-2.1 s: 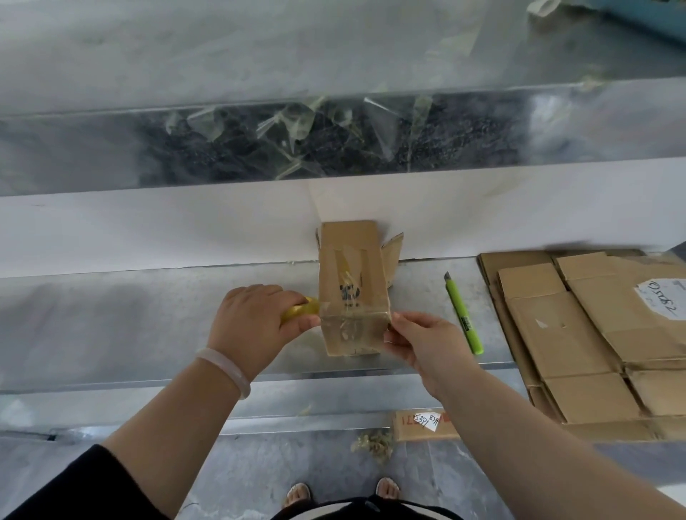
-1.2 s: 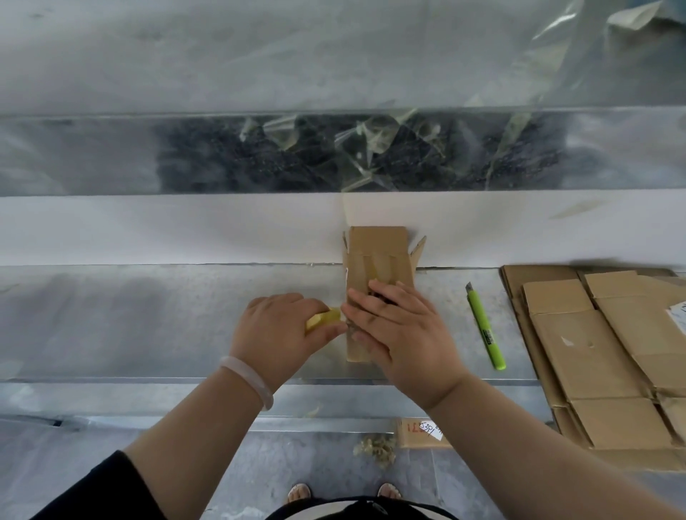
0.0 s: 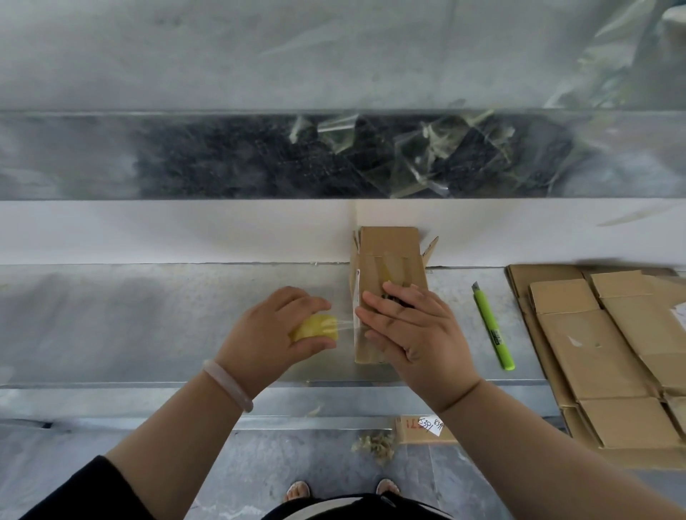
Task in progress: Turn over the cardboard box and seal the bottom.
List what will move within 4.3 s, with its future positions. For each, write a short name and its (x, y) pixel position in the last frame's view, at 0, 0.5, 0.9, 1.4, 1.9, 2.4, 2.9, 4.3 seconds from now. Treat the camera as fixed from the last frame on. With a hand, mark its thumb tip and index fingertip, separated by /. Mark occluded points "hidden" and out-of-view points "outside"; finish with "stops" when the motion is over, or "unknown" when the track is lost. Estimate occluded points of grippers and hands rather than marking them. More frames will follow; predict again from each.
yellow roll of packing tape: (316, 329) (311, 336) (319, 336) (322, 336) (318, 333) (326, 345) (323, 355) (270, 306)
green utility knife: (493, 327) (493, 327) (484, 313) (473, 329) (353, 347) (350, 336) (345, 329) (475, 322)
left hand: (334, 337)/(328, 306) (335, 327)/(335, 329) (333, 329)/(337, 330) (335, 331)/(337, 329) (334, 325)/(331, 327) (341, 325)/(338, 330) (337, 326)/(332, 334) (291, 319)/(288, 320)
right hand: (371, 322)/(361, 304) (371, 325)/(360, 304) (481, 329)/(497, 313) (479, 359)/(472, 344) (360, 396)/(351, 343) (365, 399)/(367, 332) (367, 396)/(363, 323) (483, 354)/(476, 323)

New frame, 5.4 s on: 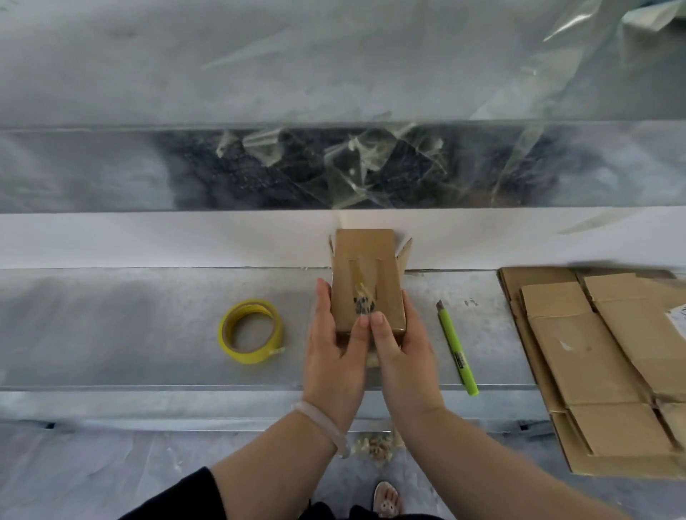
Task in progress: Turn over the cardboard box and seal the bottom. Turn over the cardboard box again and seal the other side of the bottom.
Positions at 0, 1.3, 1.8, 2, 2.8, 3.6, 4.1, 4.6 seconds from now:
small brown cardboard box: (368, 294) (369, 301) (383, 322) (397, 319) (374, 318) (363, 330) stops
yellow roll of packing tape: (251, 331) (251, 331) (251, 331) (251, 331) (248, 331) (273, 310) (281, 321) (271, 344)
left hand: (365, 313)/(323, 277) (355, 315)/(330, 280) (299, 315)/(315, 298) (324, 334)/(338, 326) (285, 359)/(273, 317) (298, 335)/(290, 320) (315, 336)/(285, 324) (284, 346)/(260, 350)
right hand: (374, 310)/(381, 283) (399, 312)/(388, 288) (416, 372)/(471, 283) (422, 340)/(462, 285) (391, 351)/(376, 303) (313, 321)/(309, 300) (333, 311)/(332, 320) (386, 299)/(378, 310)

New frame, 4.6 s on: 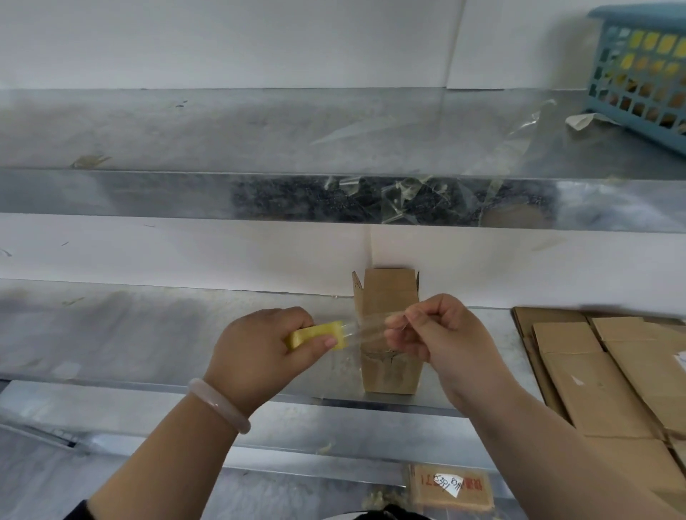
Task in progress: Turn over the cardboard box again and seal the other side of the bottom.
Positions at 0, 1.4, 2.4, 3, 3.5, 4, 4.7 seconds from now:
small brown cardboard box: (389, 332) (389, 332) (396, 320) (390, 320) stops
yellow roll of packing tape: (317, 337) (341, 340) (348, 345) (345, 347) (347, 343) (334, 348) (334, 353)
green utility knife: (466, 353) (466, 353) (466, 353) (466, 353) (466, 353) (466, 353) (438, 357)
left hand: (329, 336)/(306, 343) (359, 345)/(336, 343) (364, 347)/(343, 349) (364, 346)/(343, 352) (359, 341)/(353, 338) (356, 356)/(353, 326) (351, 350)/(351, 354)
right hand: (408, 311)/(401, 318) (436, 382)/(445, 383) (395, 353)/(386, 328) (393, 345)/(386, 328) (371, 343)/(366, 326) (370, 341)/(366, 326) (394, 342)/(385, 309)

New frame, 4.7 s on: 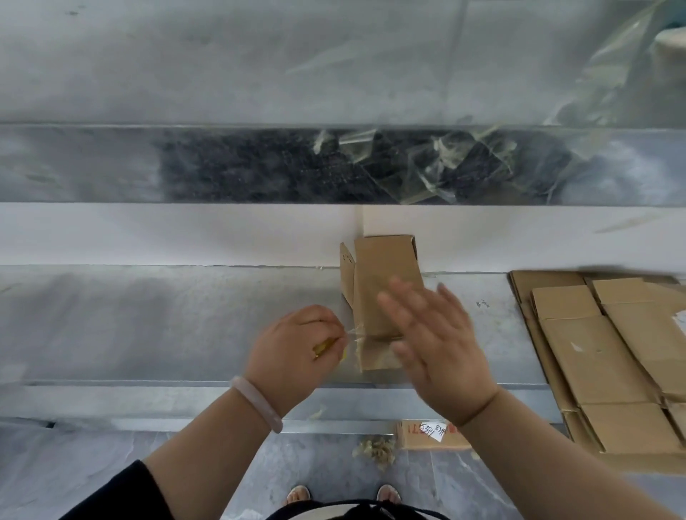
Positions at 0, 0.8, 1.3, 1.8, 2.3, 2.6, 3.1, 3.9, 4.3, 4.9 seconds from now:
yellow roll of packing tape: (326, 347) (331, 346) (334, 344) (334, 356) (326, 354) (289, 311) (256, 323) (256, 333) stops
green utility knife: (445, 348) (411, 355) (344, 342) (350, 347) (352, 346) (456, 337) (466, 328) (485, 338) stops
left hand: (344, 339)/(344, 342) (342, 338)/(340, 339) (347, 336)/(340, 339) (346, 338)/(341, 342) (336, 331)/(330, 337) (297, 307)/(297, 310) (276, 348)/(286, 339) (376, 311)/(371, 289) (376, 312)/(359, 288) (380, 315)/(364, 289)
right hand: (395, 331)/(383, 291) (414, 394)/(411, 343) (357, 397)/(361, 346) (362, 405)/(360, 354) (362, 401)/(355, 344) (460, 371)/(474, 331) (479, 355)/(486, 320) (401, 310)/(411, 282) (419, 313)/(417, 286) (403, 311)/(403, 285)

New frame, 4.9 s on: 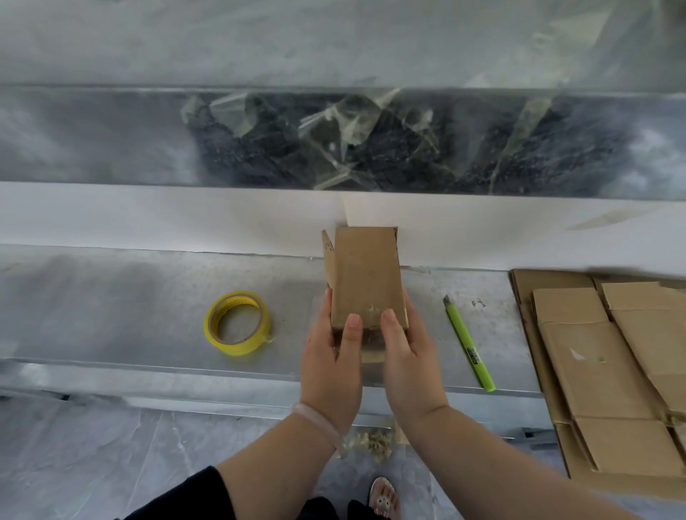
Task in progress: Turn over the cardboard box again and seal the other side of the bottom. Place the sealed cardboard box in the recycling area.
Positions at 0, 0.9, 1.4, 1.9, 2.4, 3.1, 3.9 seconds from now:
small brown cardboard box: (367, 289) (368, 293) (376, 310) (371, 320) (364, 317) stops
left hand: (354, 312)/(343, 283) (340, 300)/(355, 286) (310, 309)/(328, 306) (329, 291)/(299, 249) (344, 305)/(337, 265) (361, 316)/(345, 257) (353, 295)/(335, 254)
right hand: (383, 308)/(387, 280) (414, 301)/(403, 278) (415, 325)/(423, 296) (417, 292)/(423, 266) (375, 313)/(386, 261) (368, 322)/(382, 255) (367, 300)/(392, 256)

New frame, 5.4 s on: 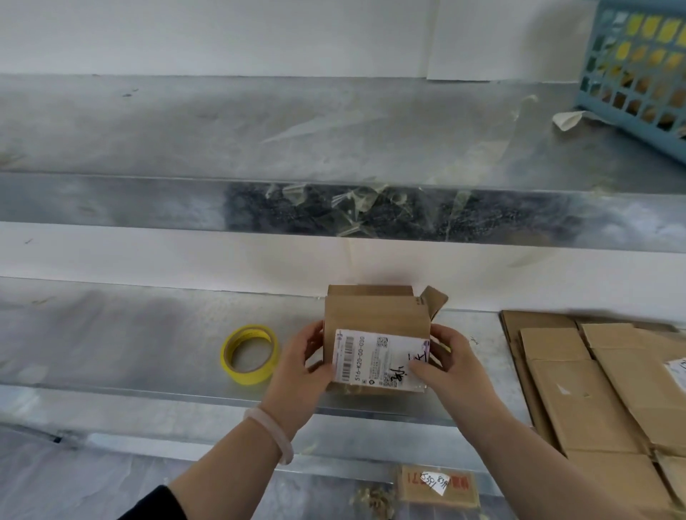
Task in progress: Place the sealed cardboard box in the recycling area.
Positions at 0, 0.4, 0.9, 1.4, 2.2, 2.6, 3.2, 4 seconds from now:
small brown cardboard box: (379, 339) (381, 343) (384, 343) (385, 339) (116, 342) outside outside outside
left hand: (332, 366)/(334, 327) (333, 321)/(328, 330) (360, 334)/(340, 308) (345, 335)/(326, 322) (69, 363)/(81, 340) outside outside outside
right hand: (407, 365)/(420, 329) (431, 337)/(429, 351) (431, 338)/(426, 343) (423, 338)/(433, 326) (223, 325)/(212, 330) outside outside outside

